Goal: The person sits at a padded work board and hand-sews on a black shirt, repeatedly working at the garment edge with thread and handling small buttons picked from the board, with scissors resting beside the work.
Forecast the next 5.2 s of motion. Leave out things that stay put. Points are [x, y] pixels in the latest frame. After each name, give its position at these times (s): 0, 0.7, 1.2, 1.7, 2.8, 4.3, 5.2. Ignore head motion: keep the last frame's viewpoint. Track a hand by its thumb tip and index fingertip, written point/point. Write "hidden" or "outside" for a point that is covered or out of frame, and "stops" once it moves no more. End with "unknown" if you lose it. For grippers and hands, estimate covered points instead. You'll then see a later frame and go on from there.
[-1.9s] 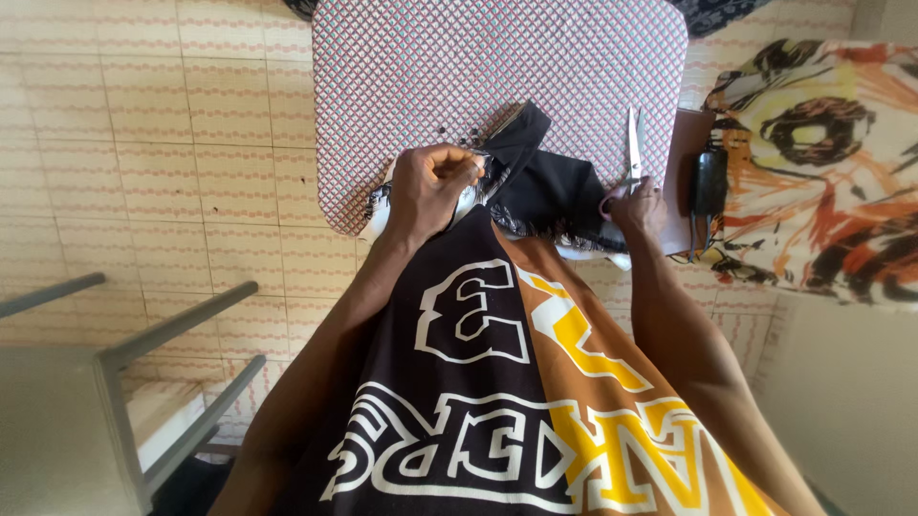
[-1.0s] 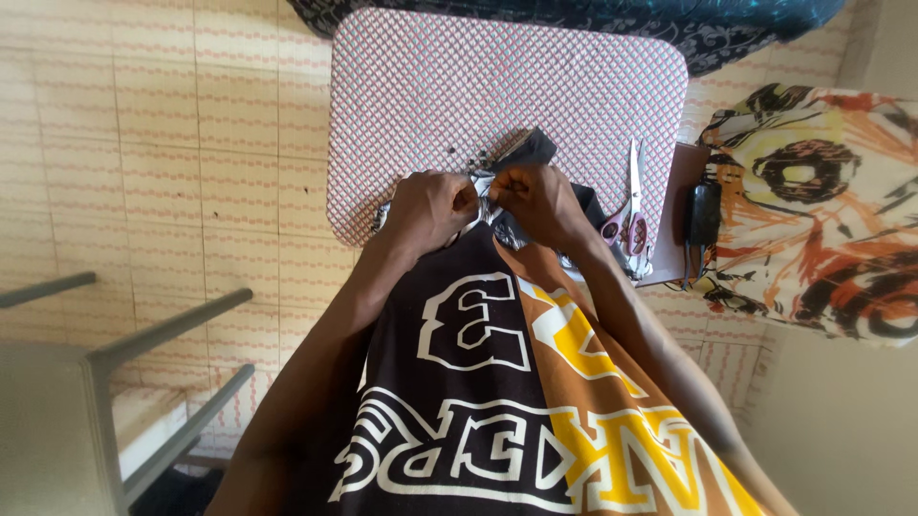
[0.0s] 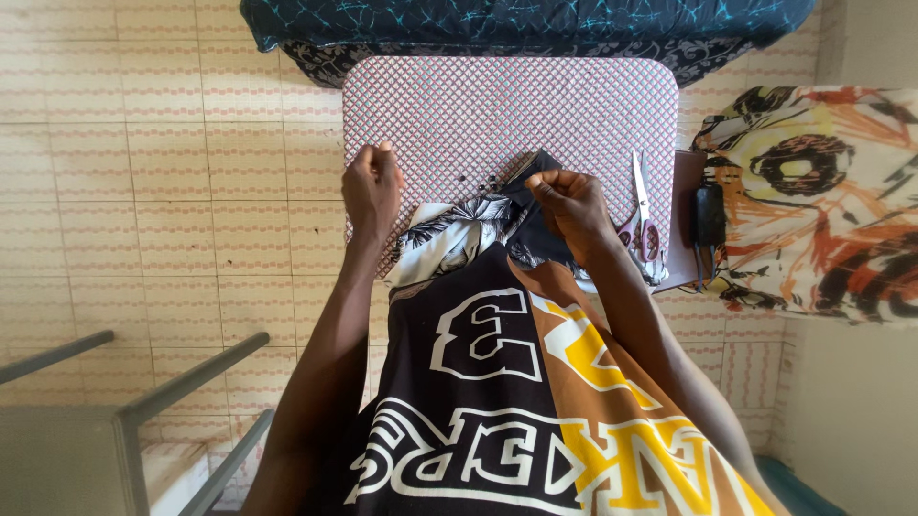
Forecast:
needle with thin thread: [519, 181] [501, 194] [512, 183] [519, 184] [506, 180] [520, 191] [521, 183]
left hand: [387, 143]/[394, 163] [491, 190]/[495, 188] [412, 146]/[423, 167] [368, 138]/[379, 172] [498, 171]/[504, 166] [512, 193]/[518, 189] [506, 175]/[506, 166]
right hand: [533, 181]/[529, 188] [509, 197]/[509, 198] [524, 182]/[522, 188] [529, 184]/[526, 193] [516, 185]/[508, 196] [524, 190]/[521, 192] [527, 193]/[528, 183]

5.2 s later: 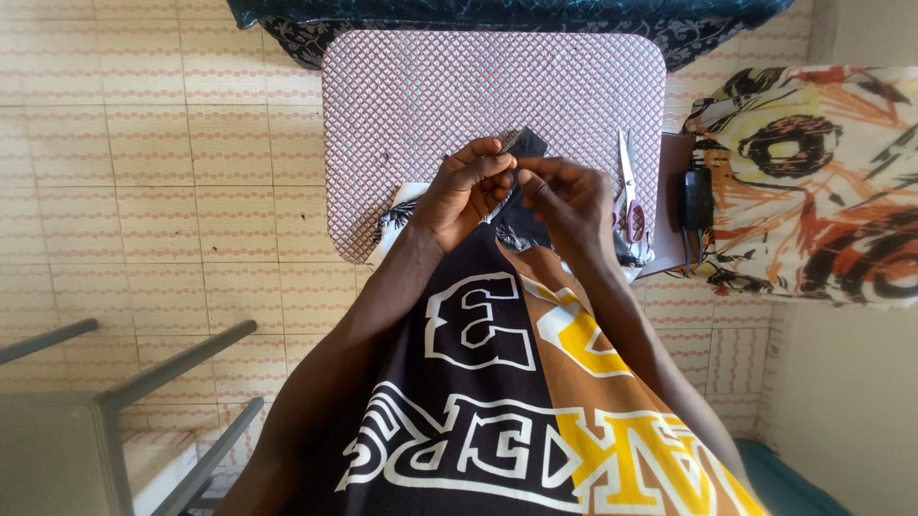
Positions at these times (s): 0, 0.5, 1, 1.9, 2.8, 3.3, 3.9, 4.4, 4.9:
needle with thin thread: [515, 169] [524, 169] [521, 167] [536, 161] [526, 153] [525, 157] [525, 156] [523, 161] [514, 163]
left hand: [499, 161]/[500, 151] [509, 163]/[502, 156] [506, 163]/[499, 155] [527, 177]/[532, 161] [518, 157]/[523, 157] [511, 153]/[521, 148] [486, 135]/[508, 154] [513, 154]/[521, 154] [505, 138]/[513, 139]
right hand: [521, 180]/[522, 169] [535, 169]/[524, 179] [525, 171]/[525, 162] [544, 157]/[538, 160] [539, 159]/[521, 150] [530, 164]/[524, 170] [539, 159]/[533, 166] [522, 169]/[519, 170] [518, 172]/[513, 177]

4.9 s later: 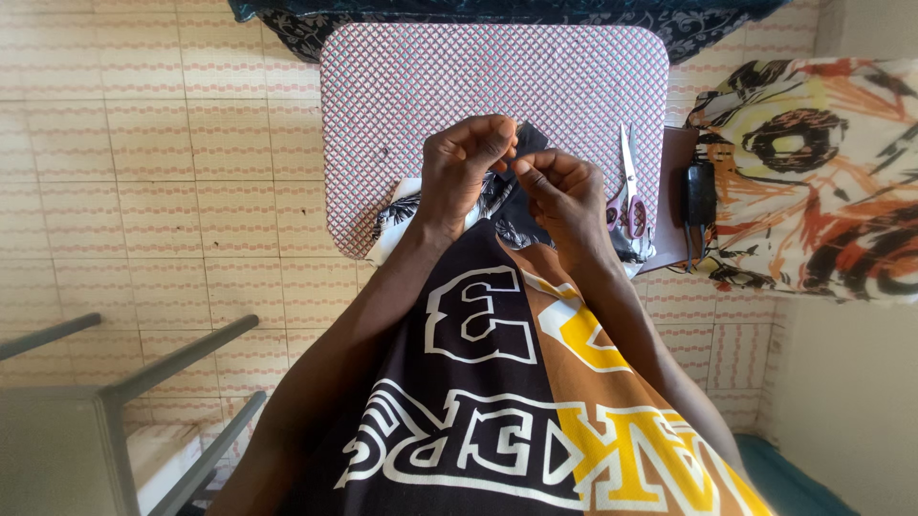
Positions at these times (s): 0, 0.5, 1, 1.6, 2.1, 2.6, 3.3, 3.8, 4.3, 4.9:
needle with thin thread: [515, 156] [529, 150] [538, 163] [531, 159] [526, 160] [526, 156] [530, 154] [528, 154] [539, 151] [544, 146]
left hand: [506, 131]/[514, 132] [512, 146]/[517, 127] [528, 187]/[532, 170] [516, 168]/[526, 159] [517, 163]/[523, 155] [505, 152]/[510, 141] [513, 151]/[509, 140] [515, 153]/[510, 140] [521, 161]/[520, 134] [538, 169]/[535, 152]
right hand: [519, 165]/[514, 171] [536, 155]/[536, 161] [543, 153]/[547, 151] [543, 163]/[540, 167] [531, 167]/[534, 164] [533, 164]/[536, 154] [539, 162]/[536, 162] [531, 162]/[535, 153] [547, 148]/[540, 152] [553, 149]/[546, 152]

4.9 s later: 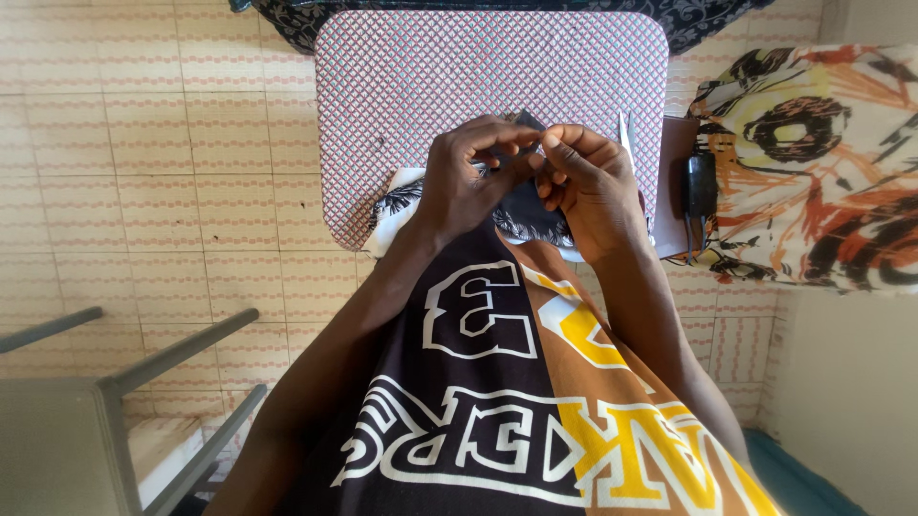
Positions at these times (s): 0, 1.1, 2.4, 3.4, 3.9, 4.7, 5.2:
needle with thin thread: [542, 138] [513, 152] [543, 153] [532, 149] [532, 149] [533, 147] [519, 139]
left hand: [536, 161]/[534, 144] [508, 114]/[513, 122] [524, 165]/[524, 145] [520, 158]/[528, 151] [522, 154]/[528, 147] [520, 150]/[519, 138] [506, 141]/[488, 142]
right hand: [552, 140]/[545, 143] [510, 167]/[509, 168] [565, 127]/[566, 134] [534, 154]/[530, 165] [540, 149]/[534, 152] [539, 149]/[540, 148] [540, 154]/[525, 123]

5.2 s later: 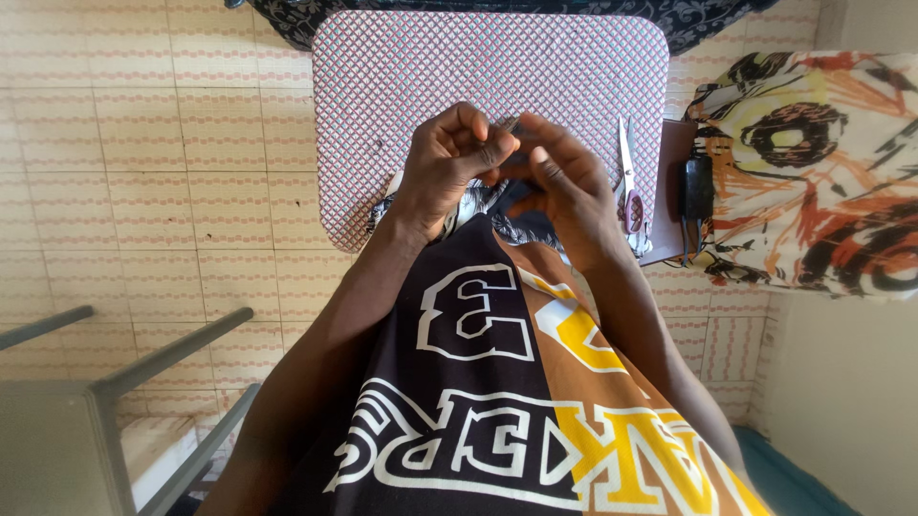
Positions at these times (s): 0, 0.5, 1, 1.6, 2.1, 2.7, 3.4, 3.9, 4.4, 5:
needle with thin thread: [518, 140] [518, 143] [523, 134] [516, 150] [515, 158] [501, 156] [527, 163] [538, 146] [528, 160] [524, 154]
left hand: [504, 142]/[487, 144] [487, 116]/[478, 115] [455, 98]/[453, 93] [503, 139]/[512, 146] [511, 153]/[515, 159] [487, 115]/[498, 115] [519, 186]/[523, 180] [508, 159]/[518, 160] stops
right hand: [539, 156]/[524, 125] [540, 150]/[526, 159] [548, 142]/[533, 146] [520, 162]/[511, 159] [510, 168]/[509, 164] [509, 173]/[500, 171] [530, 159]/[532, 158] [549, 135]/[556, 142] [530, 165]/[529, 175] [538, 153]/[525, 162]

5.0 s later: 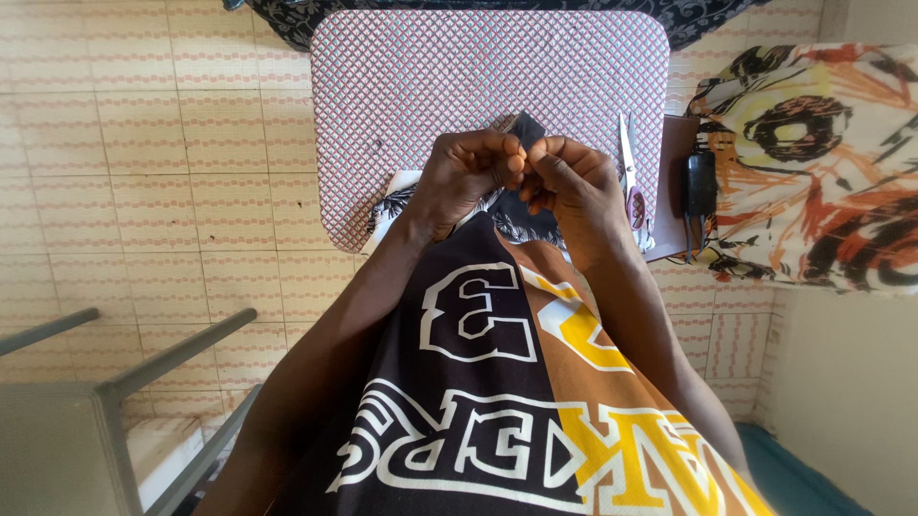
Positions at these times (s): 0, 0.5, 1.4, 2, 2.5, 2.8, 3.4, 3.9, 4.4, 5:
needle with thin thread: [526, 153] [528, 146] [526, 149] [527, 142] [539, 143] [544, 146] [541, 150] [543, 147] [545, 153] [528, 147]
left hand: [515, 163]/[521, 155] [514, 150]/[523, 141] [507, 143]/[504, 132] [513, 145]/[507, 133] [520, 148]/[529, 124] [531, 161]/[534, 152] [525, 175]/[524, 162] [533, 160]/[532, 156] [532, 164]/[530, 162] [524, 134]/[527, 143]
right hand: [540, 153]/[528, 162] [533, 156]/[537, 150] [531, 156]/[525, 160] [531, 151]/[534, 140] [542, 147]/[535, 149] [557, 144]/[547, 150] [555, 144]/[547, 148] [551, 144]/[545, 148] [554, 143]/[546, 149] [527, 155]/[522, 160]

